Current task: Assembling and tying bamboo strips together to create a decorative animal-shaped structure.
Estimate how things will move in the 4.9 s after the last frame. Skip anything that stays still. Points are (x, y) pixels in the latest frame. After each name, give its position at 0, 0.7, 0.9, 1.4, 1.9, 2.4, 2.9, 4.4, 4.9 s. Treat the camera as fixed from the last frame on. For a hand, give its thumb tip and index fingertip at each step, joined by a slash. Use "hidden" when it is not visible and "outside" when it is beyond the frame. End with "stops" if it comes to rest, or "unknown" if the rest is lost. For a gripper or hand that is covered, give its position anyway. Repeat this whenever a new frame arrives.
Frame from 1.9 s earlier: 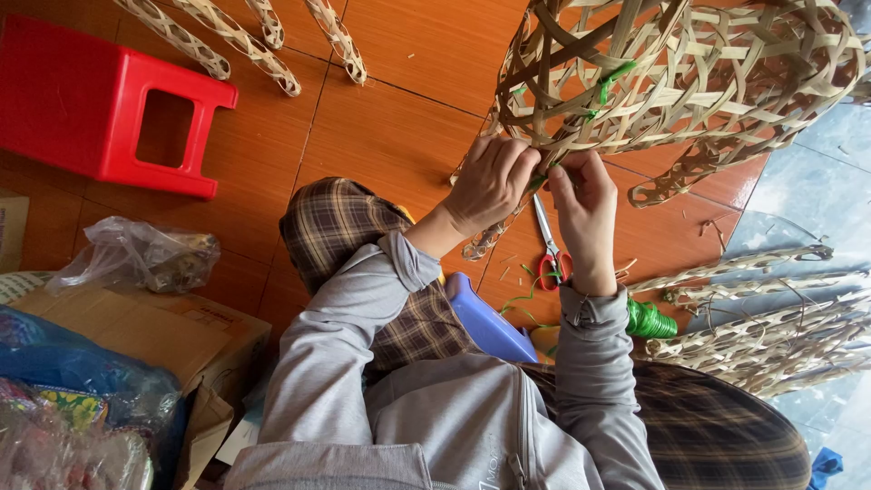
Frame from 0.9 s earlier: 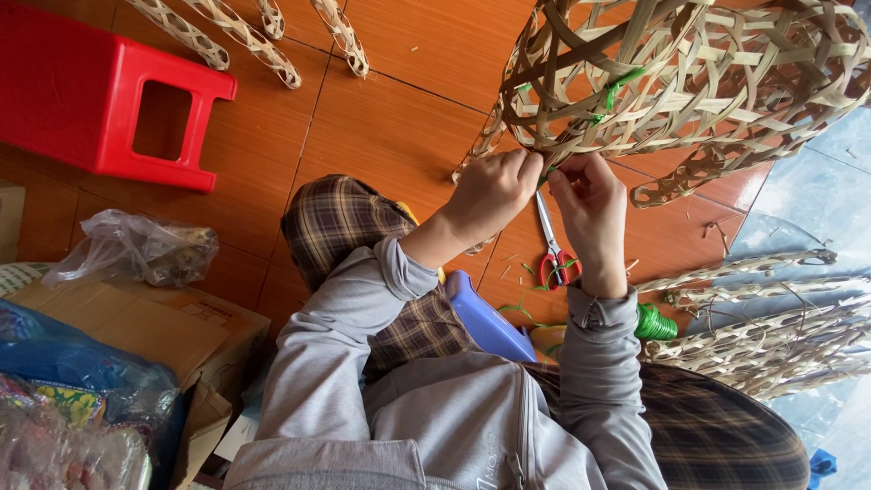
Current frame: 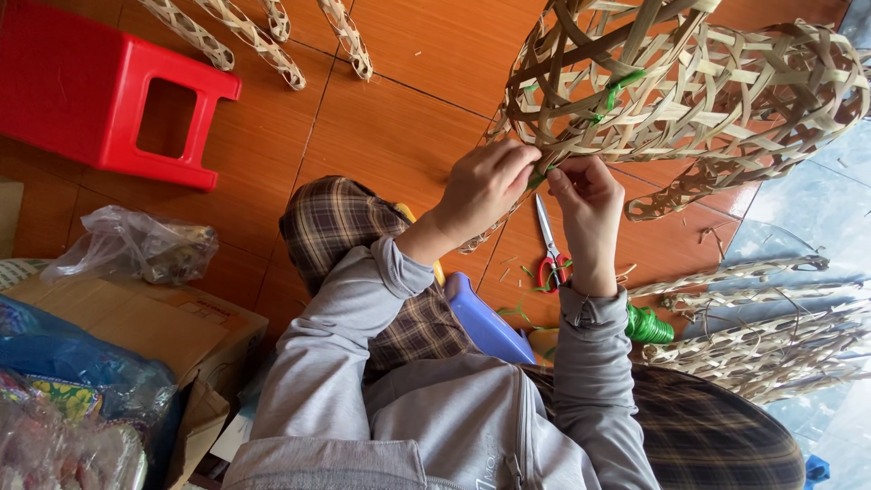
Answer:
woven bamboo animal frame: (670, 93) (675, 97) (671, 95) (679, 100) (671, 97) (678, 108) (680, 112) (680, 105) (671, 104)
red-handled scissors: (551, 252) (551, 252) (551, 252) (551, 252) (577, 259) (556, 285) (548, 274) (618, 236) (608, 241)
length of green plastic string: (536, 180) (520, 223) (527, 220) (550, 193) (553, 200) (538, 221) (555, 183) (568, 208) (563, 207)
left hand: (531, 163)/(533, 154) (542, 184)/(539, 164) (547, 179)/(536, 165) (550, 164)/(535, 158) (550, 165)/(534, 159) (555, 176)/(544, 168) (555, 182)/(543, 172) (549, 182)/(545, 169) (543, 181)/(538, 170)
right hand: (550, 170)/(556, 169) (556, 173)/(565, 172) (556, 171)/(573, 173) (557, 251)/(567, 249) (561, 271)/(557, 266) (567, 317)/(551, 299) (576, 303)/(550, 294) (643, 255)/(625, 251) (629, 260)/(606, 244)

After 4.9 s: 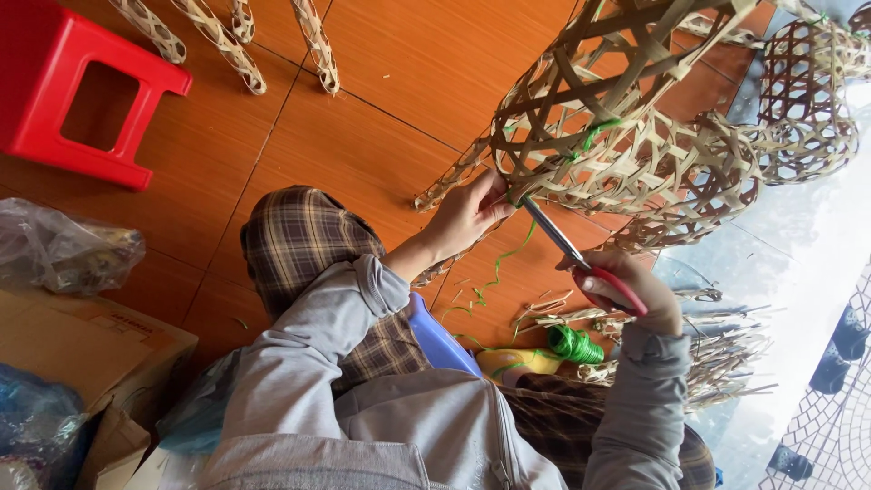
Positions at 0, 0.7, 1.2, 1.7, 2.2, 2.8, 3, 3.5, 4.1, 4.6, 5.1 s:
woven bamboo animal frame: (629, 152) (623, 151) (627, 152) (626, 151) (622, 148) (625, 153) (626, 153) (617, 147) stops
red-handled scissors: (582, 264) (563, 272) (565, 273) (571, 282) (590, 290) (573, 290) (577, 293) (588, 333) (522, 285) (553, 269) (553, 269)
length of green plastic string: (529, 233) (523, 239) (497, 243) (500, 246) (505, 249) (505, 248) (510, 253) (512, 228) (534, 230) (526, 233) (512, 227)
left hand: (514, 207)/(509, 196) (512, 208)/(505, 198) (506, 187)/(504, 186) (508, 186)/(503, 187) (500, 191)/(496, 188) (505, 189)/(498, 194) (508, 191)/(500, 196) (501, 181)/(494, 183) (499, 193)/(492, 192) (502, 197)/(492, 199) (484, 183)/(484, 182)
right hand: (584, 287)/(563, 270) (567, 281)/(541, 276) (555, 287)/(536, 277) (547, 296)/(531, 281) (565, 297)/(543, 296) (548, 304)/(535, 296) (555, 311)/(537, 292) (589, 358)/(561, 336) (508, 298)/(520, 300) (458, 246)/(464, 229) (462, 250)/(467, 237)

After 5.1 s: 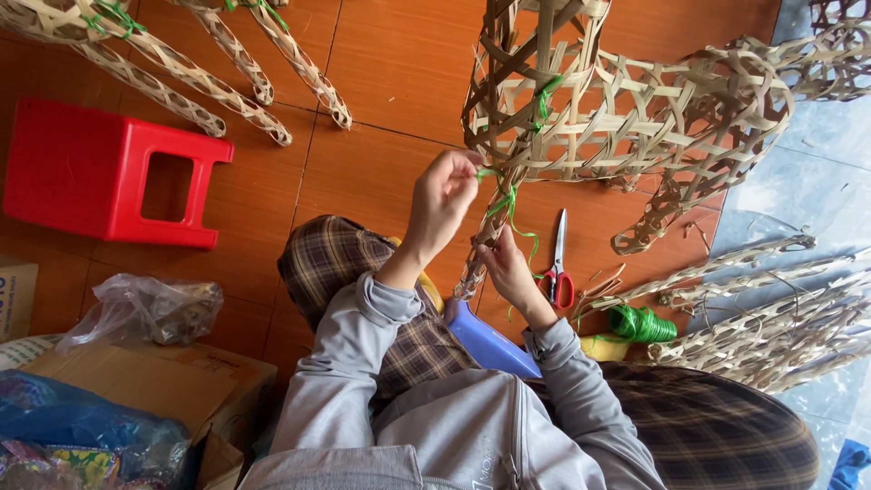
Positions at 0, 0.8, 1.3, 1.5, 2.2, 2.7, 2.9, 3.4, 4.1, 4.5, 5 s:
woven bamboo animal frame: (602, 112) (580, 116) (632, 138) (641, 147) (646, 150) (651, 154) (649, 150) (660, 153) (661, 149) (666, 146) (695, 154)
length of green plastic string: (512, 215) (594, 229) (595, 220) (533, 210) (535, 209) (532, 214) (534, 214) (619, 236) (557, 220) (558, 233) (561, 230)
left hand: (474, 180)/(473, 179) (498, 223)/(498, 223) (509, 202)/(515, 178) (515, 198)/(519, 179) (518, 203)/(524, 183) (519, 206)/(528, 187) (521, 207)/(529, 185) (536, 211)/(546, 196) (539, 211)/(547, 197) (549, 230)/(554, 200) (528, 185)/(577, 192)
right hand: (480, 247)/(483, 234) (516, 217)/(519, 208) (527, 211)/(535, 207) (530, 215)/(541, 220) (533, 215)/(543, 221) (543, 211)/(551, 214) (543, 213)/(549, 210) (561, 214)/(581, 201) (555, 215)/(648, 155) (562, 210)/(658, 160) (561, 206)/(659, 166)

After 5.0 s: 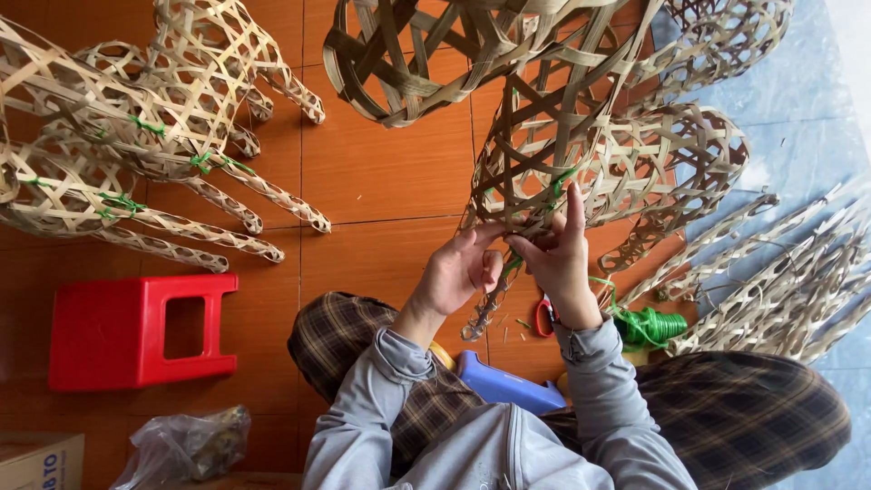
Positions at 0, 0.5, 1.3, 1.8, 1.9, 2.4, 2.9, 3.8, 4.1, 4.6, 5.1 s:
woven bamboo animal frame: (595, 166) (592, 175) (594, 161) (568, 173) (569, 171) (565, 168) (553, 155) (547, 158) (559, 166) (551, 158) (547, 162)
length of green plastic string: (514, 259) (512, 253) (516, 227) (532, 228) (532, 229) (513, 247) (494, 265) (482, 293) (480, 301) (500, 251) (595, 277)
left hand: (467, 230)/(513, 224) (490, 237)/(491, 227) (503, 225)/(498, 239) (490, 229)/(490, 242) (491, 231)/(489, 245) (520, 238)/(519, 229) (517, 222)/(507, 219) (503, 248)/(485, 257) (504, 237)/(504, 247) (507, 219)/(491, 225) (495, 232)/(503, 225)
right hand: (512, 239)/(576, 183) (540, 249)/(572, 187) (553, 242)/(561, 226) (564, 229)/(566, 227) (563, 228)/(566, 228) (516, 251)/(513, 238) (526, 229)/(527, 221) (535, 229)/(538, 221) (521, 233)/(529, 232) (511, 252)/(520, 245) (568, 239)/(535, 193)

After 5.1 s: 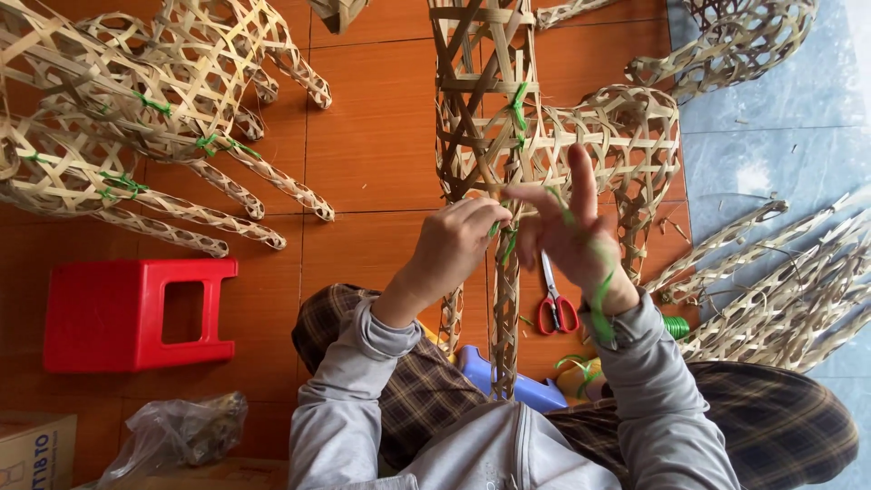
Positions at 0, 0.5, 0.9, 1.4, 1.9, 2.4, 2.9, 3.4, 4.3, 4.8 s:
woven bamboo animal frame: (551, 147) (553, 149) (553, 151) (556, 150) (560, 153) (557, 151) (553, 153) (545, 152) (562, 131) (567, 140)
length of green plastic string: (596, 265) (546, 203) (542, 221) (526, 205) (519, 247) (512, 251) (542, 222) (576, 266) (470, 235) (498, 244)
left hand: (497, 221)/(505, 213) (488, 225)/(507, 211) (501, 211)/(506, 198) (496, 215)/(490, 191) (507, 228)/(494, 197) (512, 228)/(500, 195) (487, 217)/(492, 201) (502, 224)/(492, 236) (471, 191)/(467, 209) (461, 191)/(455, 208)
right hand: (569, 224)/(538, 176) (521, 219)/(513, 204) (514, 228)/(506, 213) (509, 227)/(507, 213) (511, 223)/(513, 215) (508, 222)/(515, 222) (535, 215)/(553, 214) (561, 272)/(573, 253) (453, 225)/(465, 209) (549, 295)/(571, 296)

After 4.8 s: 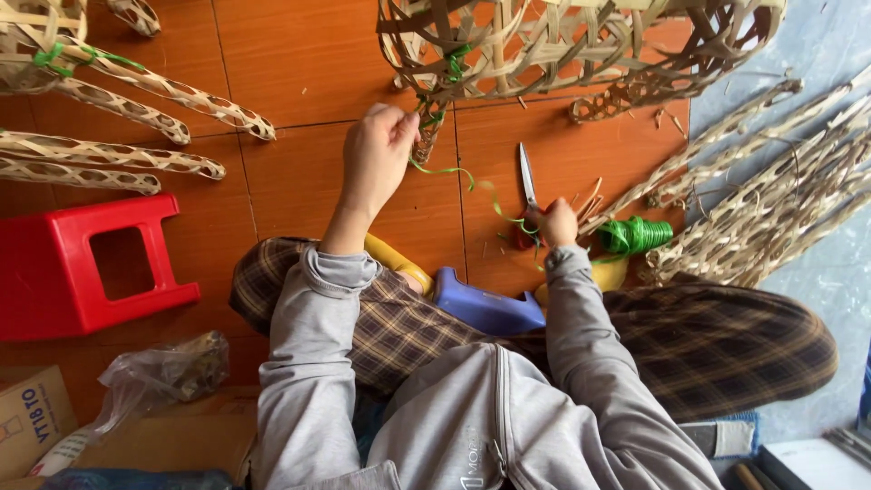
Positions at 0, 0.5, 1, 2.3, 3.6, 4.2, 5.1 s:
woven bamboo animal frame: (544, 34) (533, 32) (530, 37) (565, 32) stops
red-handled scissors: (531, 208) (528, 202) (450, 226) (546, 244) stops
length of green plastic string: (465, 177) (445, 190) (431, 197) (465, 201) (463, 127) (457, 155) (455, 156)
left hand: (415, 114)/(410, 137) (414, 118)/(416, 123) (407, 126)/(407, 134) (458, 190)/(454, 186) (452, 130)/(448, 131) (458, 144)/(456, 137) (450, 127)/(444, 145)
right hand: (527, 214)/(550, 213) (520, 202)/(516, 209) (470, 240)/(461, 232) (458, 213)/(461, 192) (467, 133)/(473, 140) (467, 123)/(467, 118) (444, 173)/(446, 187)

